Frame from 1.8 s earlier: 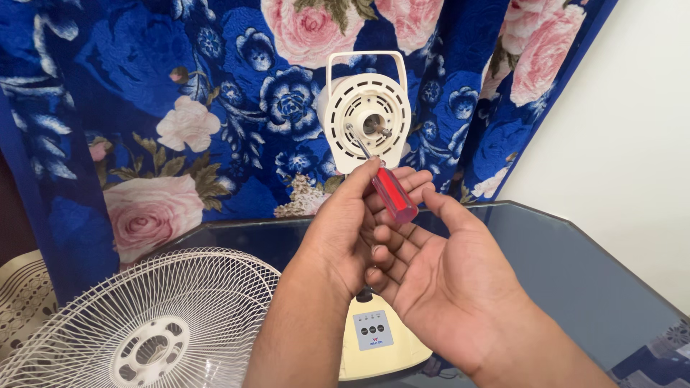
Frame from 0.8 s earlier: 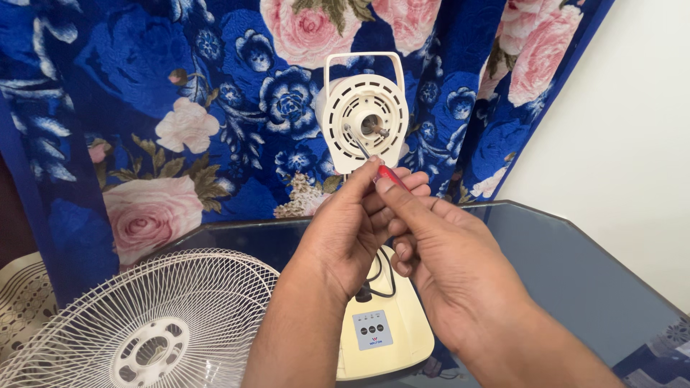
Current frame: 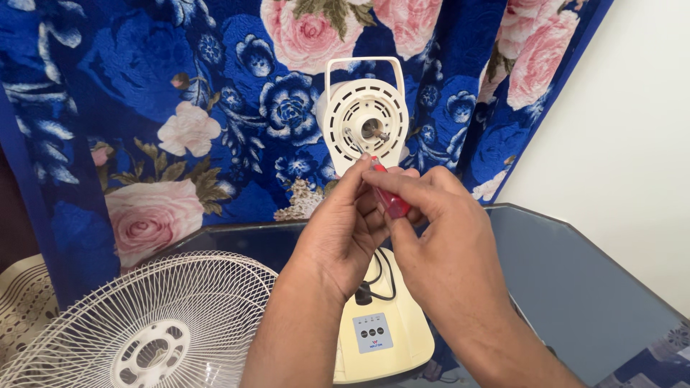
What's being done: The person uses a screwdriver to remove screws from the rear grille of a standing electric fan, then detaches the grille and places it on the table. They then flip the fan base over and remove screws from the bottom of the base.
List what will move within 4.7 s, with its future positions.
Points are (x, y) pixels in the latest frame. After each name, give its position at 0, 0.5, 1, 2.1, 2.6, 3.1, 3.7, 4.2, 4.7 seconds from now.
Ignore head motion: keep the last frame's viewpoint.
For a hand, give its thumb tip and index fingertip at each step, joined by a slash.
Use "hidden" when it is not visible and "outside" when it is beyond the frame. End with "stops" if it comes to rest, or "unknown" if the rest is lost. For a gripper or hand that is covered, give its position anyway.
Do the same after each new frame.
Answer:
red-handled screwdriver: (384, 183) (381, 184) (385, 185) (388, 182) (378, 179) (378, 181) (377, 183) (377, 188) (397, 260)
small silver screw: (348, 133) (348, 133) (348, 133) (348, 133) (348, 133) (350, 131) hidden hidden (347, 190)
left hand: (361, 156)/(397, 172) (367, 162)/(401, 174) (366, 163)/(404, 180) (373, 164)/(403, 180) (348, 160)/(384, 168) (341, 128)/(357, 133) (344, 128)/(351, 130) (346, 127)/(353, 131) (345, 181)/(351, 185)
right hand: (389, 209)/(370, 173) (417, 189)/(410, 204) (416, 191)/(383, 194) (380, 198)/(390, 199) (390, 216)/(383, 171) (393, 220)/(385, 177) (389, 225)/(385, 186) (388, 232)/(385, 186) (411, 304)/(420, 282)

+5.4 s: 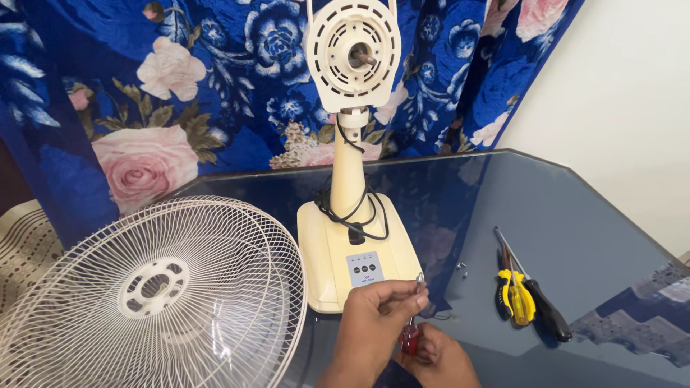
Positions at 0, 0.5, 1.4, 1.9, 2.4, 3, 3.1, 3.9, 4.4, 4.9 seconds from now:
red-handled screwdriver: (412, 325) (410, 328) (393, 252) (392, 254) (389, 263) (399, 278) (401, 277) (400, 267) stops
black-handled screwdriver: (532, 285) (532, 285) (532, 285) (532, 285) (532, 285) (532, 285) (532, 285) (528, 270) (539, 283) (539, 283)
small silver screw: (420, 279) (416, 298) (402, 206) (403, 207) hidden hidden hidden hidden hidden hidden
left hand: (424, 299)/(423, 286) (416, 313)/(415, 305) (403, 229)/(400, 220) (406, 232)/(407, 226) (400, 239)/(397, 231) (408, 250)/(405, 244) (409, 250)/(406, 244) (408, 242)/(405, 238) stops
right hand: (397, 360)/(403, 341) (397, 342)/(404, 333) (409, 218)/(417, 183) (407, 214)/(403, 198) (454, 252)/(448, 237) (488, 313)/(489, 313) (496, 297)/(499, 303) (530, 280)/(530, 277) (521, 281)/(521, 276) (526, 278)/(529, 271)

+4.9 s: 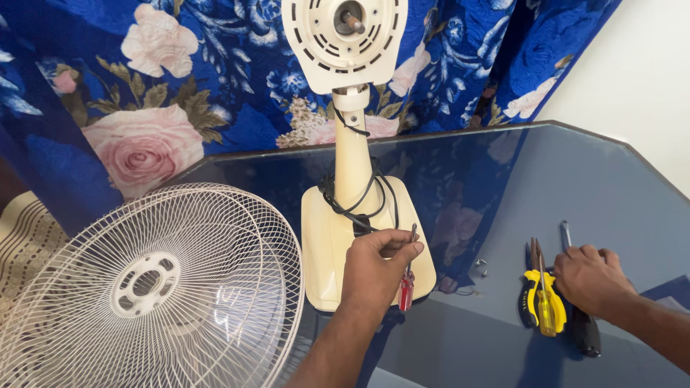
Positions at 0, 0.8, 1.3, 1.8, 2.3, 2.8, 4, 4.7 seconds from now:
red-handled screwdriver: (409, 276) (404, 278) (431, 306) (472, 324) (501, 326) (509, 335) stops
cream vented motor grille with handle: (345, 22) (345, 22) (345, 22) (345, 22) (345, 22) (345, 22) outside outside
left hand: (419, 245)/(416, 240) (413, 242)/(407, 235) (427, 256)/(415, 256) (411, 288)/(405, 291) (378, 306)/(377, 311) (361, 258)/(363, 260) (391, 32)/outside (400, 31)/outside
right hand: (563, 278)/(567, 270) (491, 272)/(491, 268) (428, 342)/(431, 308) (470, 347)/(485, 327) (505, 344)/(519, 328) (493, 319)/(511, 295) (385, 19)/outside outside

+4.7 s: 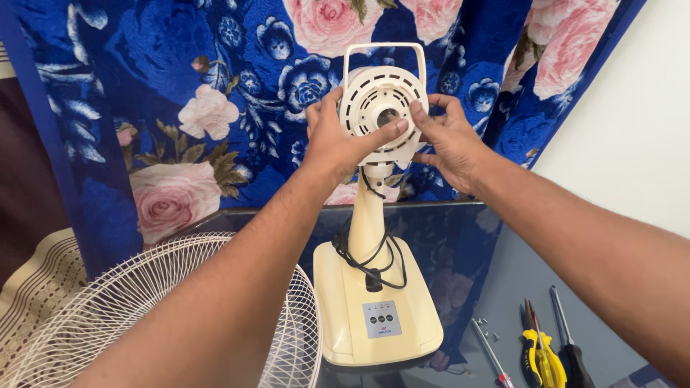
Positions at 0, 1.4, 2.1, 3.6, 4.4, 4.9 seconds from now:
cream vented motor grille with handle: (385, 112) (392, 116) (414, 140) (320, 254) (190, 296) (181, 306)
left hand: (405, 133)/(345, 88) (387, 126)/(338, 91) (375, 155)/(376, 110) (279, 269)/(276, 258) (128, 312)/(138, 304) (124, 313)/(125, 304)
right hand: (412, 104)/(425, 100) (412, 113)/(416, 93) (503, 110)/(446, 117) (361, 250)/(353, 244) (217, 294)/(218, 292) (199, 308)/(210, 304)

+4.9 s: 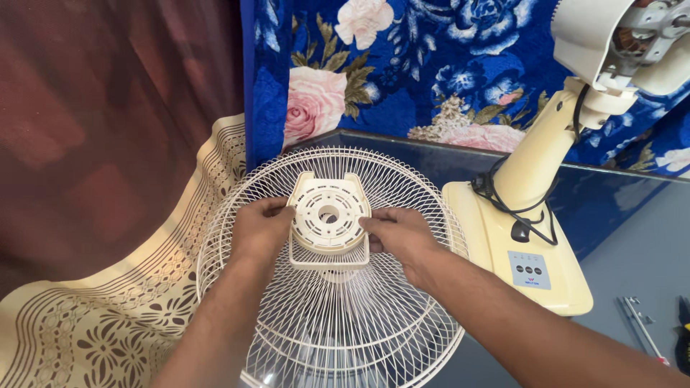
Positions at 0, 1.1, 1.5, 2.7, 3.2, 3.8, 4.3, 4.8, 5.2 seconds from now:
cream vented motor grille with handle: (329, 216) (330, 218) (300, 217) stops
cream table fan body: (526, 178) (526, 178) (526, 178) (516, 192) (500, 197) (505, 196) (512, 201) (515, 205) (516, 212)
left hand: (294, 208)/(289, 201) (343, 207)/(299, 188) (491, 210)/(454, 173) (558, 154)/(505, 117) (559, 157)/(528, 112) (549, 156)/(521, 114) (534, 151)/(516, 141) (516, 161)/(500, 165) (509, 178)/(493, 185)
right hand: (362, 221)/(363, 220) (487, 239)/(488, 267) (579, 280)/(581, 281) (554, 278)/(561, 293) (531, 282)/(537, 297) (554, 283)/(563, 293) (632, 279)/(625, 310) (677, 256)/(655, 274) outside/(668, 259)

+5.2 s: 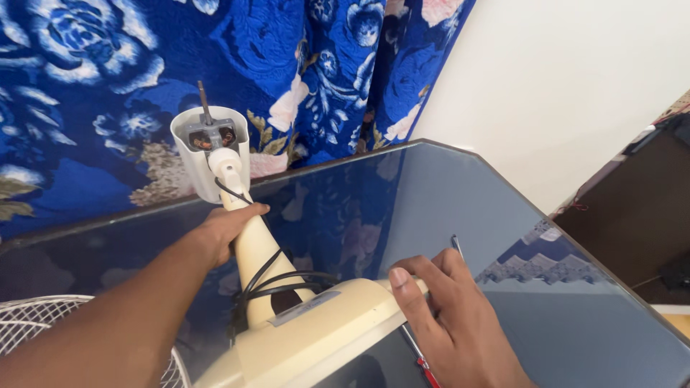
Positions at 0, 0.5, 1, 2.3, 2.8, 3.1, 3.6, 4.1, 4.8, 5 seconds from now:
red-handled screwdriver: (424, 364) (424, 364) (424, 364) (424, 364) (424, 364) (424, 364) (424, 364) (425, 358) (425, 386) outside
cream table fan body: (265, 272) (264, 273) (266, 262) (266, 295) (265, 286) stops
left hand: (266, 209)/(259, 218) (270, 217)/(264, 227) (221, 228)/(243, 240) (234, 364)/(188, 325) (329, 387)/(298, 372) (387, 344)/(363, 335) (397, 338)/(385, 333) (409, 333)/(408, 336) (405, 355)/(402, 350) (396, 373)/(395, 367)
right hand: (401, 270)/(399, 282) (361, 348)/(376, 276) (374, 301)/(382, 244) (365, 315)/(378, 254) (433, 353)/(434, 337) (441, 350)/(441, 333) (419, 366)/(422, 332) (412, 366)/(411, 340) outside/(402, 351) outside/(395, 371)

